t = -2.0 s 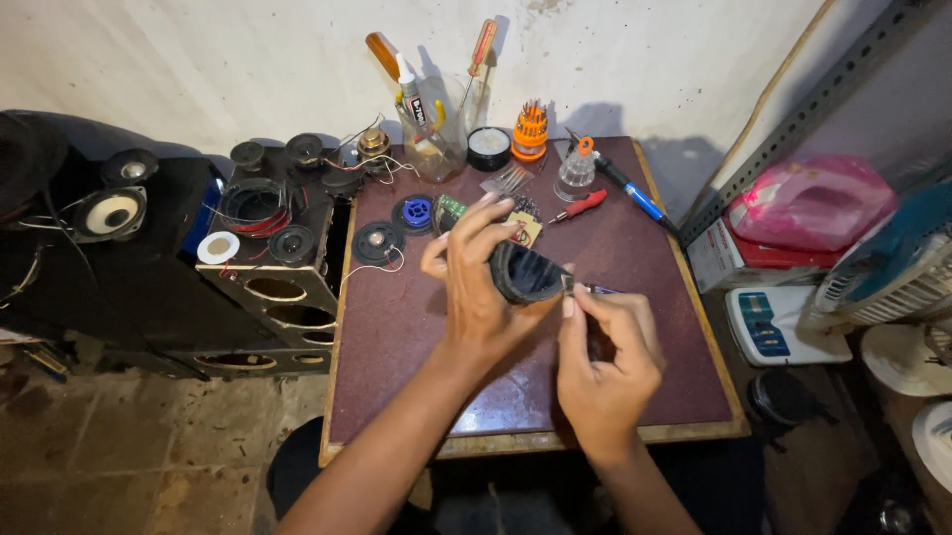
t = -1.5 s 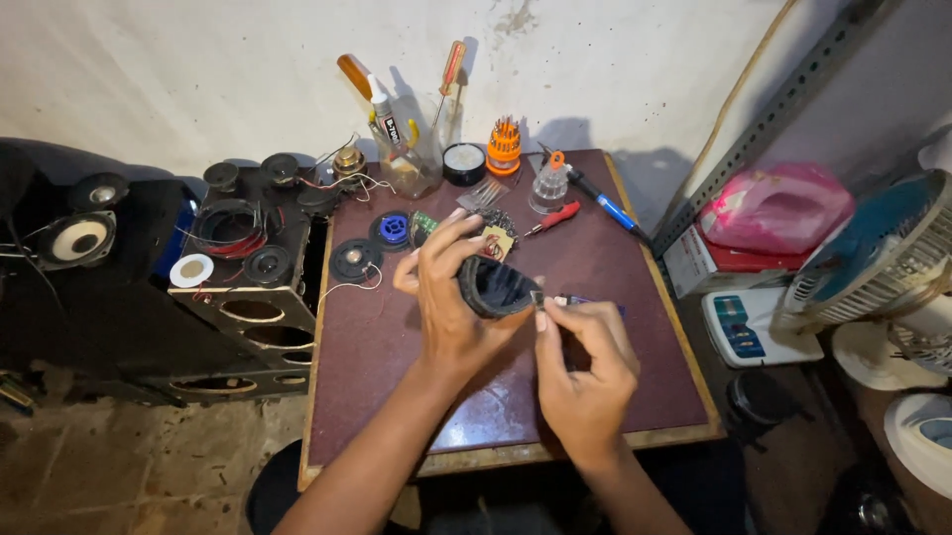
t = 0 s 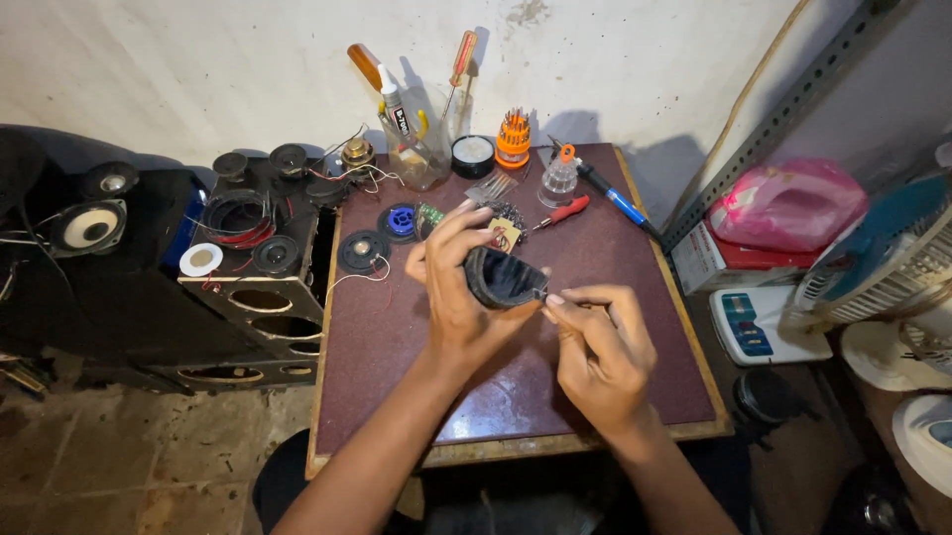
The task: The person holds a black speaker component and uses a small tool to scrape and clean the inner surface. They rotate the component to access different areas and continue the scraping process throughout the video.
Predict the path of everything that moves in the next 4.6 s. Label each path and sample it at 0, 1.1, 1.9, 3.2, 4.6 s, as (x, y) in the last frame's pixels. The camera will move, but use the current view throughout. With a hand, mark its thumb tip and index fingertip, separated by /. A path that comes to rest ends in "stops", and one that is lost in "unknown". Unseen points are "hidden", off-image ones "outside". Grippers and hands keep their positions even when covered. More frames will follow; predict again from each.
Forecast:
black plastic speaker housing: (500, 278) (497, 278) (491, 245) (459, 288) (468, 257)
small metal scraping tool: (541, 297) (610, 265) (570, 344) (534, 326) (514, 323)
left hand: (559, 276)/(489, 235) (546, 282)/(482, 233) (497, 324)/(567, 301) (495, 361)/(435, 282) (443, 245)/(412, 190)
right hand: (558, 299)/(545, 303) (617, 273)/(615, 266) (582, 353)/(571, 341) (493, 353)/(505, 329) (520, 330)/(514, 329)

